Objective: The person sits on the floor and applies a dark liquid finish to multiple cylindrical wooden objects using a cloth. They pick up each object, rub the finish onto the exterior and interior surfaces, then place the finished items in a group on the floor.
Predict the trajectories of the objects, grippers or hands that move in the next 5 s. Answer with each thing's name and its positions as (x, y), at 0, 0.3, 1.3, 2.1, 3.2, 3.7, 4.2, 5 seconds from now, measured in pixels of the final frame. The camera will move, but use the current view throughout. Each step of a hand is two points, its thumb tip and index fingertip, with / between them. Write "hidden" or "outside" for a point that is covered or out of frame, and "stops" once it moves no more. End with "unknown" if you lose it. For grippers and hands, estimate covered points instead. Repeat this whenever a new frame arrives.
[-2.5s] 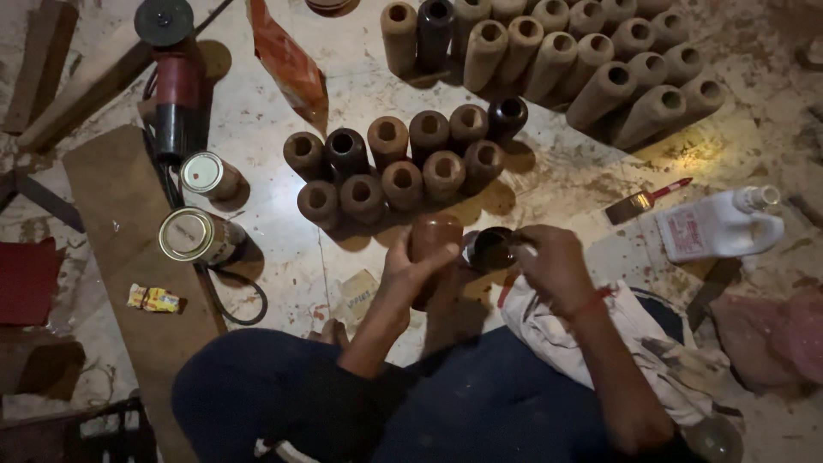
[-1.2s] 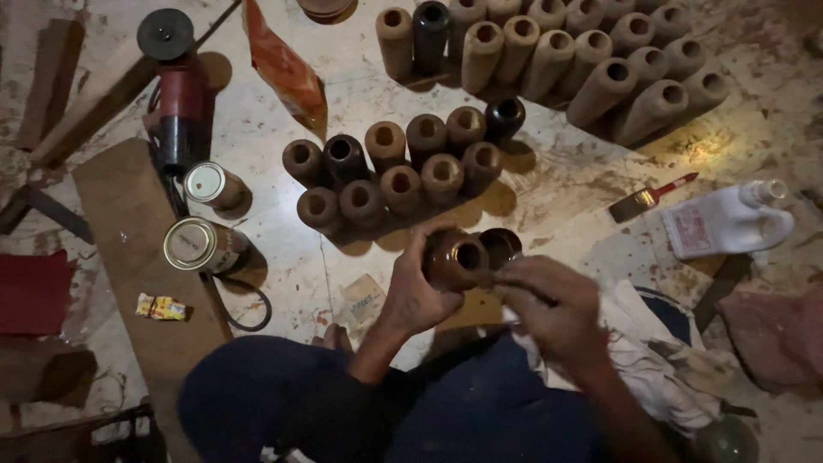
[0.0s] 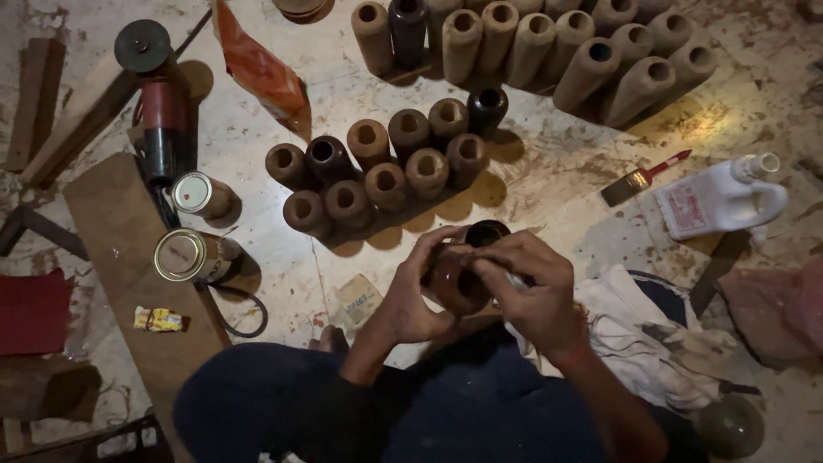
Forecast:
dark glossy hollow wooden cylinder: (458, 278) (451, 258) (502, 173) (500, 147) (506, 143) stops
grooved hollow wooden cylinder: (373, 37) (373, 37) (373, 37) (373, 37) (373, 37) (360, 35) (337, 28) (387, 254)
small stain-soaked cloth: (465, 257) (465, 276) (549, 203) (540, 202) (527, 201) (543, 203) (528, 212) (526, 215)
left hand: (469, 313)/(460, 231) (467, 293)/(448, 225) (503, 209)/(490, 136) (487, 161)/(493, 116) (497, 175)/(487, 112) (387, 50)/outside (351, 10)/outside (351, 210)/(398, 220)
right hand: (482, 263)/(482, 251) (469, 283)/(471, 268) (558, 201)/(554, 194) (540, 202)/(535, 197) (533, 203)/(526, 197) (556, 202)/(542, 197) (534, 214)/(522, 206) (499, 248)/(493, 247)

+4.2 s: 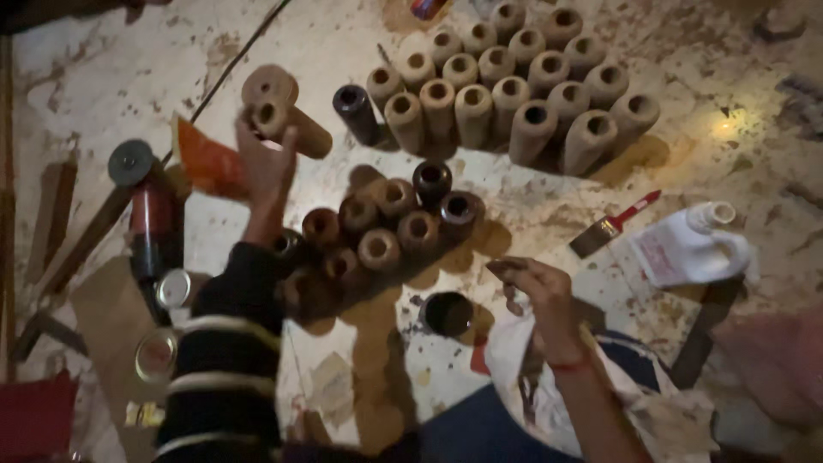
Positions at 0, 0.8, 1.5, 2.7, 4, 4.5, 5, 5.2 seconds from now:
grooved hollow wooden cylinder: (289, 127) (351, 338) (391, 343) (415, 354) (423, 357) stops
small stain-soaked cloth: (503, 271) (499, 276) (496, 280) (390, 414) hidden hidden hidden hidden
left hand: (298, 111)/(248, 83) (312, 299)/(363, 300) (363, 297)/(407, 308) (393, 308)/(435, 321) (407, 308)/(443, 318) (413, 315)/(433, 324) (417, 314)/(432, 317) (407, 311)/(444, 318)
right hand: (508, 273)/(496, 265) (482, 308)/(477, 307) (511, 281)/(506, 271) (405, 416)/(403, 405) (425, 378)/(427, 369) (433, 358)/(438, 368) (426, 368)/(426, 359) (417, 388)/(416, 381)

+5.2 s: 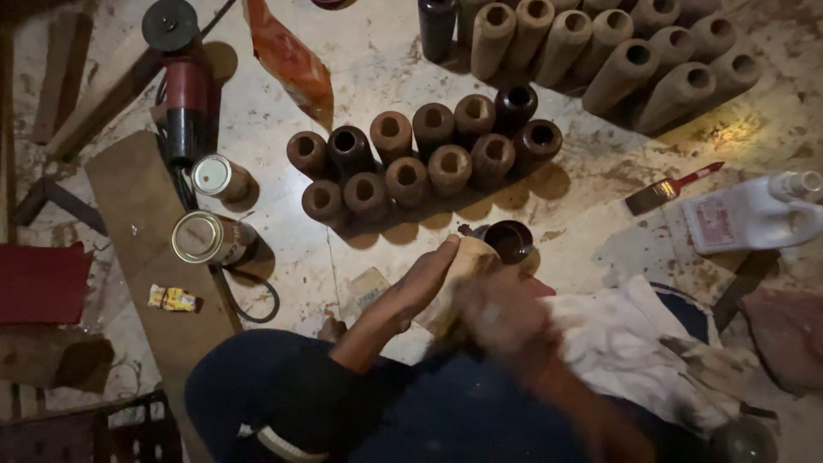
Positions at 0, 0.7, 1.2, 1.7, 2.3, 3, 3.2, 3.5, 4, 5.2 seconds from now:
grooved hollow wooden cylinder: (458, 284) (457, 289) (465, 281) (457, 277) (450, 254) (463, 258) (462, 263) (457, 278) (460, 276) (457, 284)
small stain-soaked cloth: hidden hidden (434, 325) hidden hidden (518, 236) (500, 260) (490, 254) hidden hidden
left hand: (455, 235)/(481, 251) (457, 238)/(480, 256) (454, 235)/(480, 257) (443, 230)/(468, 252) (427, 207)/(458, 219) (441, 213)/(473, 230) (450, 219)/(484, 245) (451, 230)/(486, 258) (456, 230)/(483, 246) (453, 235)/(478, 252)
right hand: (464, 304)/(465, 297) (473, 294)/(466, 283) (447, 329)/(449, 321) (470, 307)/(475, 304) (520, 242)/(519, 239) (528, 233)/(527, 224) (524, 278)/(511, 261) (498, 271)/(494, 260) (477, 304)/(467, 302) (467, 302)/(465, 294)

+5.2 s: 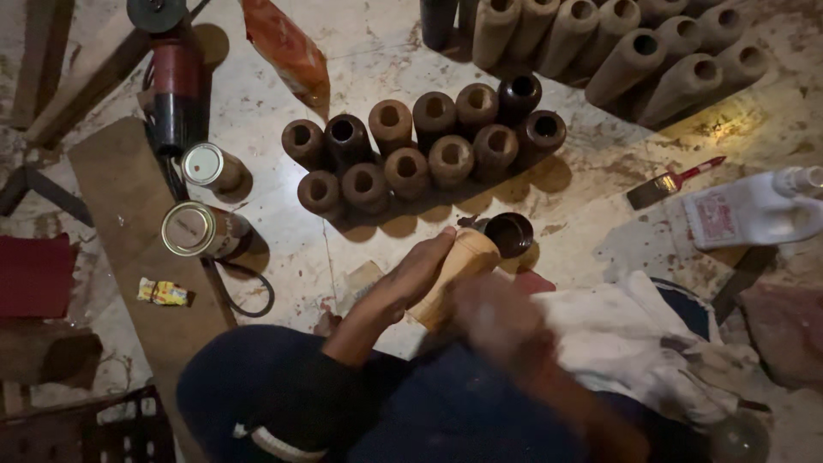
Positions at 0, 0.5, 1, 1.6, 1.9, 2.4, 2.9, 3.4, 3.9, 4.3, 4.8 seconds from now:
small stain-soaked cloth: hidden hidden (530, 223) hidden hidden hidden hidden (490, 245) (456, 284) (426, 318) hidden
left hand: (452, 229)/(477, 246) (464, 236)/(469, 249) (464, 229)/(475, 248) (452, 215)/(456, 225) (444, 217)/(458, 236) (450, 220)/(481, 243) (449, 228)/(470, 244) (451, 231)/(475, 245) (463, 235)/(479, 252) (453, 237)/(468, 247) (449, 230)/(468, 251)
right hand: (467, 297)/(465, 288) (488, 274)/(488, 266) (542, 223)/(542, 216) (497, 242)/(500, 240) (499, 238)/(502, 238) (484, 286)/(481, 267) (456, 313)/(450, 304) (491, 264)/(495, 256) (453, 300)/(461, 289) (439, 319)/(441, 304) (472, 276)/(477, 272)

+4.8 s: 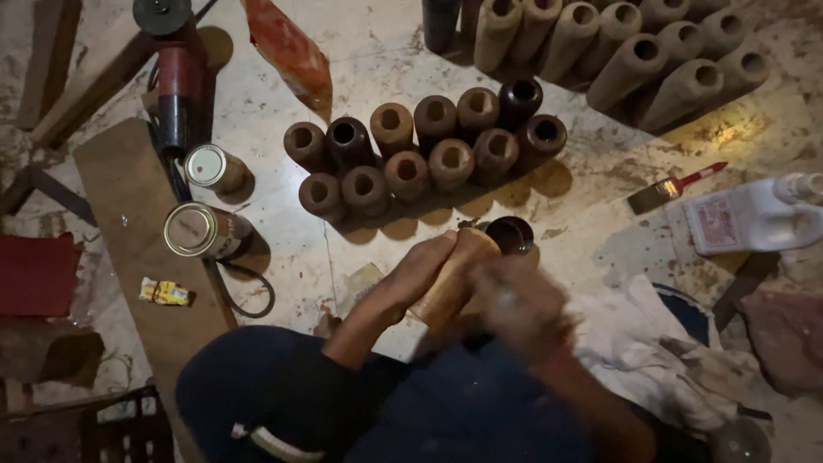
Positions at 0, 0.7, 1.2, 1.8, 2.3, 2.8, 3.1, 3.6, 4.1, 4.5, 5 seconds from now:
grooved hollow wooden cylinder: (454, 278) (458, 274) (457, 281) (457, 276) (459, 275) (458, 273) (468, 283) (462, 271) (455, 257) (461, 256) (476, 252)
small stain-soaked cloth: hidden hidden hidden hidden hidden (425, 323) (503, 248) (517, 228) (506, 239) (511, 240) (521, 241)
left hand: (449, 232)/(468, 254) (454, 234)/(471, 249) (474, 241)/(488, 252) (454, 234)/(475, 251) (450, 231)/(474, 249) (443, 227)/(469, 245) (465, 237)/(484, 228) (444, 243)/(461, 216) (433, 225)/(447, 203) (440, 225)/(453, 201) (469, 274)/(468, 210)
right hand: (471, 279)/(477, 276) (471, 289)/(477, 286) (476, 273)/(485, 269) (464, 289)/(456, 280) (478, 279)/(484, 280) (435, 325)/(433, 318) (516, 245)/(517, 242) (528, 220)/(516, 218) (513, 247)/(508, 239) (516, 248)/(512, 245) (532, 248)/(527, 228)

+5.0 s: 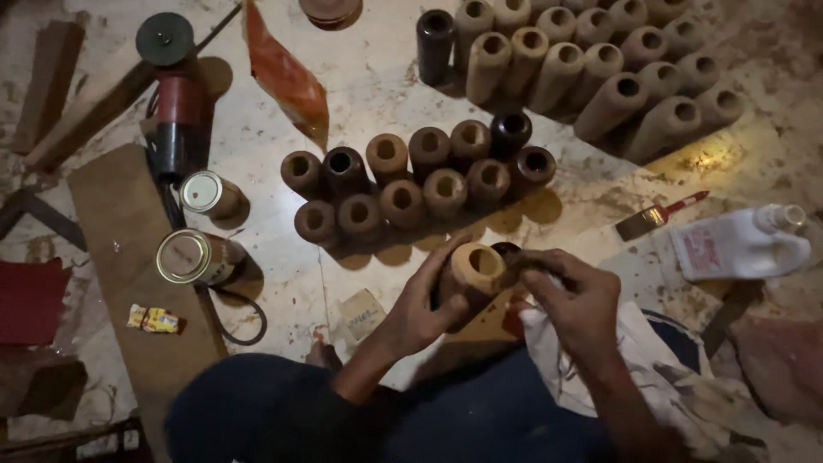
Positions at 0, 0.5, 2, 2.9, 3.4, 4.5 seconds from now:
grooved hollow wooden cylinder: (471, 280) (474, 289) (478, 293) (467, 296) (476, 304) (473, 326)
small stain-soaked cloth: (514, 269) (476, 300) (479, 297) (494, 302) (500, 294) (496, 280)
left hand: (464, 303)/(463, 237) (476, 330)/(476, 258) (473, 313)/(478, 259) (476, 337)/(471, 263) (478, 352)/(481, 264) (449, 332)/(481, 286)
right hand: (525, 275)/(520, 255) (489, 303)/(489, 288) (496, 296)/(496, 289) (503, 295)/(504, 289) (511, 295)/(510, 283) (510, 279)/(500, 275)

